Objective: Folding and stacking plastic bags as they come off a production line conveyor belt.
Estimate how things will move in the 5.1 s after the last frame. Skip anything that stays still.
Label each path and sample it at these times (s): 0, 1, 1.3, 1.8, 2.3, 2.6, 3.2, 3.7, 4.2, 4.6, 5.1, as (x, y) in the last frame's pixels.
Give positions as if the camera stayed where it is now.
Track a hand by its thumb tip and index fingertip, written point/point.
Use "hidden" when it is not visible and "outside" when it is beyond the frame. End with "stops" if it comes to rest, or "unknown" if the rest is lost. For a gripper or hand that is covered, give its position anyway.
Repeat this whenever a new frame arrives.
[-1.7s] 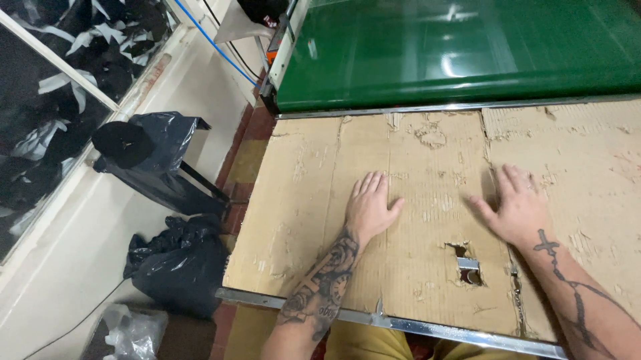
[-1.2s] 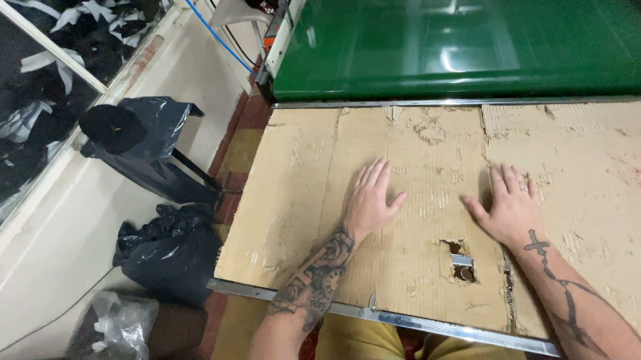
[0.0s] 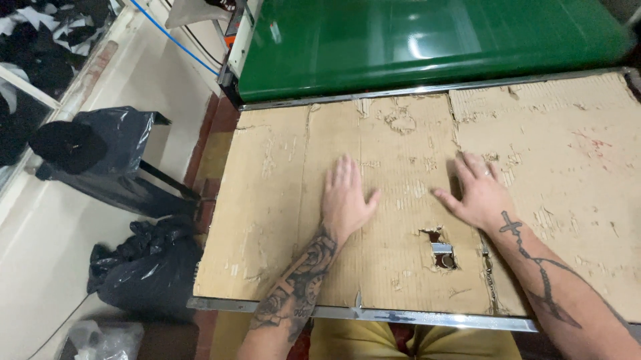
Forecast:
black plastic bag: hidden hidden hidden outside (496, 22) (554, 79) (565, 269) (500, 230) (510, 189) (499, 209) (500, 220)
black plastic bag: hidden hidden hidden outside (329, 38) (317, 137) stops
left hand: (378, 192)/(355, 163) (384, 181)/(367, 164) (385, 183)/(372, 168) (317, 91)/(329, 100) (303, 89)/(291, 103) (474, 162)/(473, 102) (408, 225)/(415, 231) (423, 155)/(409, 147) (439, 146)/(427, 130) (394, 190)/(418, 189) (435, 214)/(408, 183)
right hand: (438, 188)/(459, 154) (433, 190)/(454, 159) (440, 192)/(460, 161) (495, 67)/(479, 78) (512, 72)/(514, 81) (611, 140)/(597, 128) outside (561, 188)/(590, 182) (617, 173)/(621, 149) (615, 256)/(580, 239) (505, 206)/(538, 180)

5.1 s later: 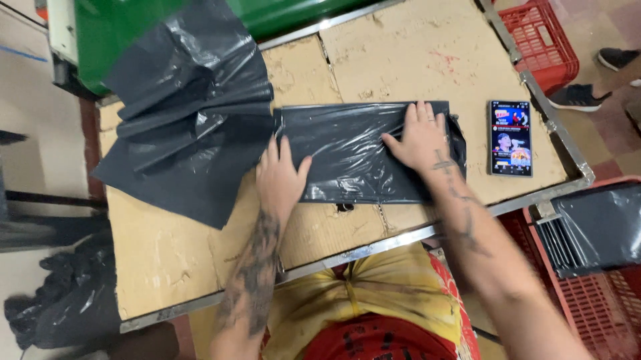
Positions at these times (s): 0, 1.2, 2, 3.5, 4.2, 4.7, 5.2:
black plastic bag: (366, 153) (411, 167) (410, 157) stops
black plastic bag: (190, 115) (190, 121) (250, 200) (253, 182) (263, 184) (286, 183) (289, 194)
left hand: (317, 161)/(288, 137) (270, 181)/(251, 146) (226, 314)/(208, 305) (164, 185)/(155, 174) (220, 248)/(205, 254) (325, 219)/(325, 202) (322, 243)/(332, 219)
right hand: (375, 135)/(398, 103) (373, 139)/(367, 112) (337, 236)/(343, 222) (306, 128)/(302, 119) (212, 184)/(224, 150) (305, 133)/(288, 122) (264, 172)/(241, 155)

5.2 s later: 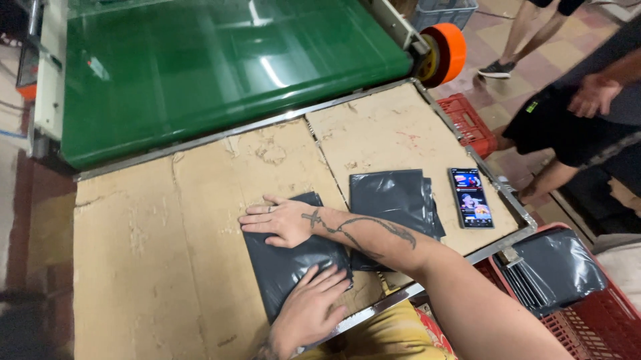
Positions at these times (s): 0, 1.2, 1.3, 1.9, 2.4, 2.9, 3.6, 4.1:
black plastic bag: (393, 205) (393, 205) (393, 205) (378, 225) (326, 255) (320, 258) (319, 246) (327, 239)
black plastic bag: (295, 258) (401, 217) (399, 217) (374, 218) (320, 249) (314, 252) (314, 241) (322, 235)
left hand: (339, 305)/(345, 279) (376, 265)/(370, 272) (375, 263)/(364, 266) (308, 257)/(299, 241) (338, 264)/(293, 230) (330, 280)/(279, 238) (295, 265)/(278, 244) (310, 235)/(276, 211)
right hand: (268, 238)/(245, 223) (404, 190)/(400, 179) (403, 186)/(398, 170) (406, 208)/(399, 179) (316, 236)/(296, 212) (318, 238)/(312, 194) (321, 255)/(311, 202) (324, 249)/(318, 197)

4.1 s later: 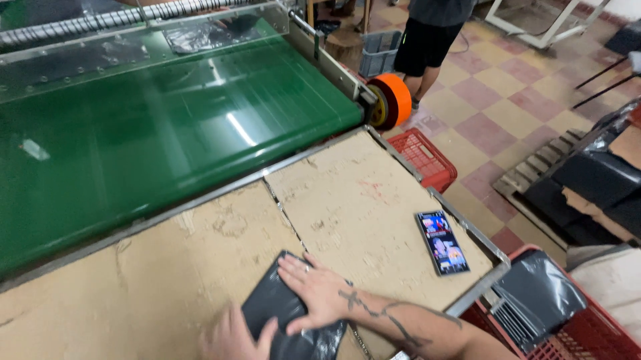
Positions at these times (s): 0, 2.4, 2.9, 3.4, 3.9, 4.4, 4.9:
left hand: (278, 311)/(237, 288) (215, 327)/(212, 320) (223, 335)/(215, 324) (231, 340)/(218, 327) stops

